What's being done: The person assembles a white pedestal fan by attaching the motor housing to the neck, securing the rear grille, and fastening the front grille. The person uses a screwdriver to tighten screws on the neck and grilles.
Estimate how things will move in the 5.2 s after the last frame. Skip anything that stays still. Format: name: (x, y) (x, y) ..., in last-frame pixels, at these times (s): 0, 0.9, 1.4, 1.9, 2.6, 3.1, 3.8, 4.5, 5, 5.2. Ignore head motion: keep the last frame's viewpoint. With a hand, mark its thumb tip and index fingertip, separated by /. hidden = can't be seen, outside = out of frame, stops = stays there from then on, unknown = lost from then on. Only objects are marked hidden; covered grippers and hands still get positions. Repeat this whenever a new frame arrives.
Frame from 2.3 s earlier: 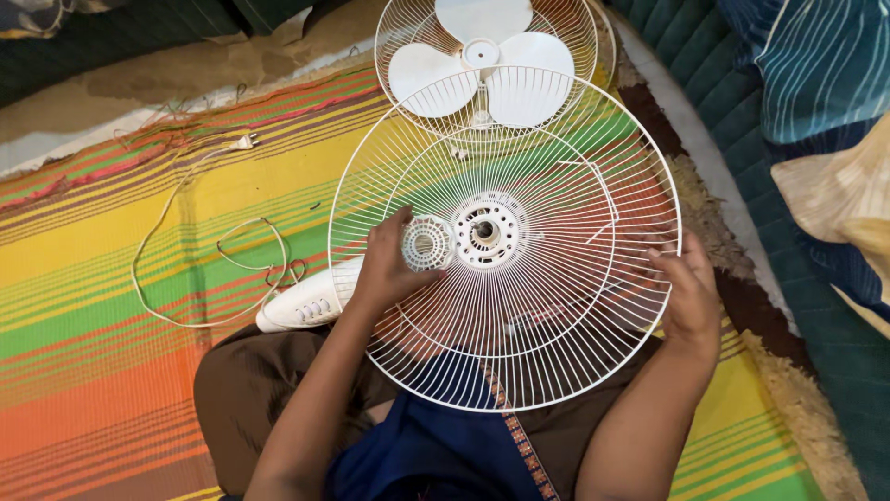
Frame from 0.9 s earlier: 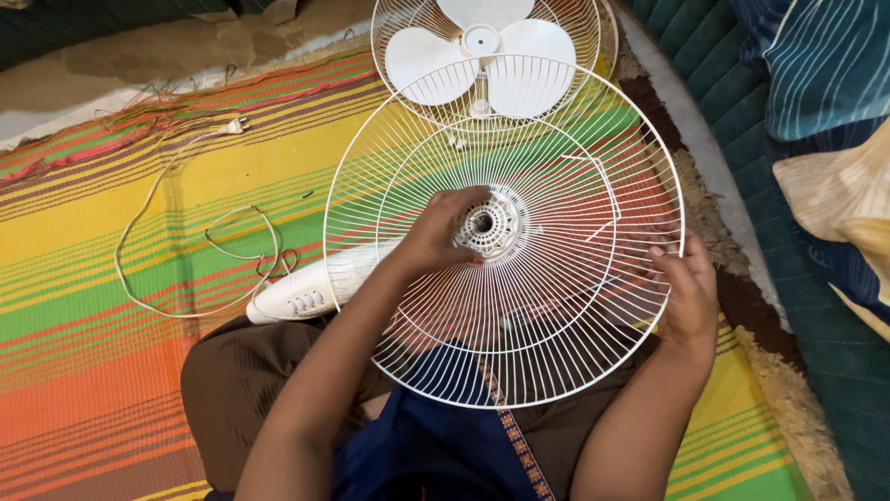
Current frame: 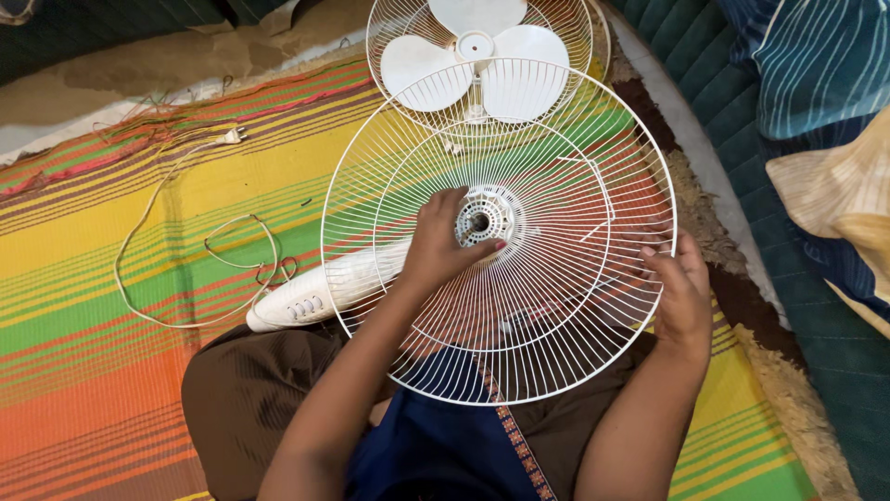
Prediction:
white round plastic lock nut: (478, 223) (478, 222) (474, 224) (474, 224) (471, 234) stops
white wire rear fan grille: (498, 230) (496, 228) (490, 230) (490, 232) (485, 243) stops
white fan neck with motor housing: (370, 271) (370, 271) (370, 271) (362, 276) (351, 280) stops
left hand: (502, 250)/(465, 189) (507, 250)/(483, 190) (438, 254)/(411, 189) (335, 287)/(324, 234) (335, 290)/(323, 242) stops
right hand: (649, 251)/(656, 223) (651, 251)/(655, 226) (649, 244)/(690, 210) (562, 252)/(590, 193) (445, 253)/(502, 211) (461, 277)/(486, 204) (448, 274)/(505, 219) (471, 287)/(482, 209) (467, 283)/(493, 205) (471, 281)/(472, 203)

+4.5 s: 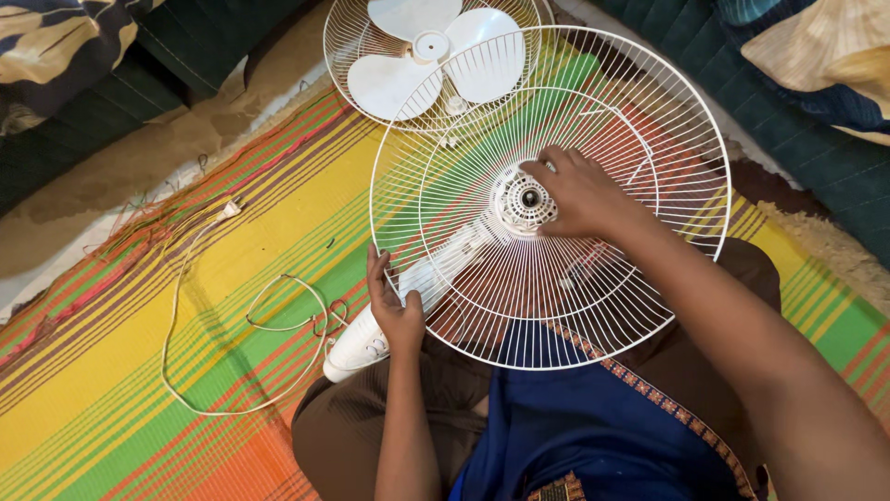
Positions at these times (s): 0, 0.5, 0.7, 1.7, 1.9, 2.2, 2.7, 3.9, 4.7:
white round plastic lock nut: (528, 199) (526, 196) (525, 194) (521, 188) (524, 193) (525, 188) (542, 186) stops
left hand: (411, 295)/(388, 254) (411, 295)/(387, 253) (411, 295)/(387, 253) (546, 223)/(497, 180) (546, 229)/(498, 173) (558, 211)/(499, 166) (573, 199)/(528, 162) (576, 202)/(539, 161) (580, 187)/(525, 163)
right hand: (541, 241)/(526, 165) (536, 239)/(533, 158) (541, 235)/(516, 162) (544, 220)/(523, 155) (533, 229)/(545, 170) (551, 195)/(542, 157) (561, 138)/(555, 122) (571, 139)/(568, 122) (570, 138)/(568, 122)

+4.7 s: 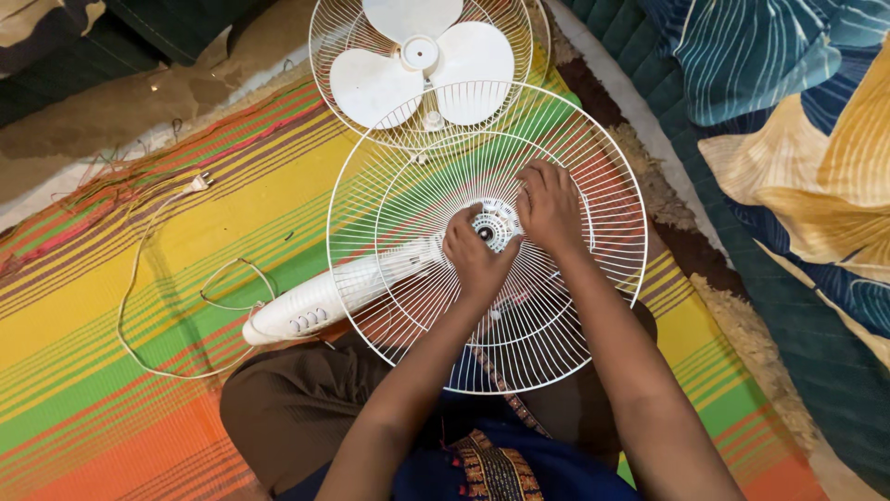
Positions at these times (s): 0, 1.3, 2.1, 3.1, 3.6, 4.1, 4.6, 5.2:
left hand: (520, 239)/(474, 207) (521, 238)/(481, 198) (510, 252)/(496, 203) (520, 236)/(490, 200) (513, 256)/(502, 215) (507, 267)/(513, 214) (490, 265)/(490, 191) (343, 247)/(331, 223)
right hand: (521, 191)/(523, 174) (523, 188)/(524, 173) (519, 189)/(520, 181) (518, 187)/(519, 179) (519, 188)/(519, 177) (520, 187)/(520, 179) (516, 189)/(517, 181) (488, 263)/(482, 191)

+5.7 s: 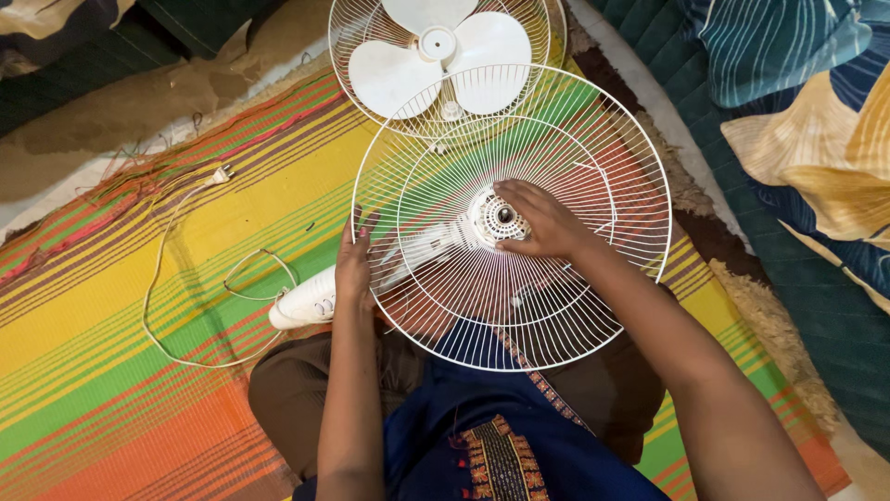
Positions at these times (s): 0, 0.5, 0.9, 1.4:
left hand: (363, 231)/(358, 208) (360, 231)/(355, 209) (378, 242)/(358, 214) (380, 249)/(355, 218)
right hand: (497, 249)/(496, 190) (479, 235)/(510, 183) (503, 250)/(505, 177) (496, 248)/(509, 183)

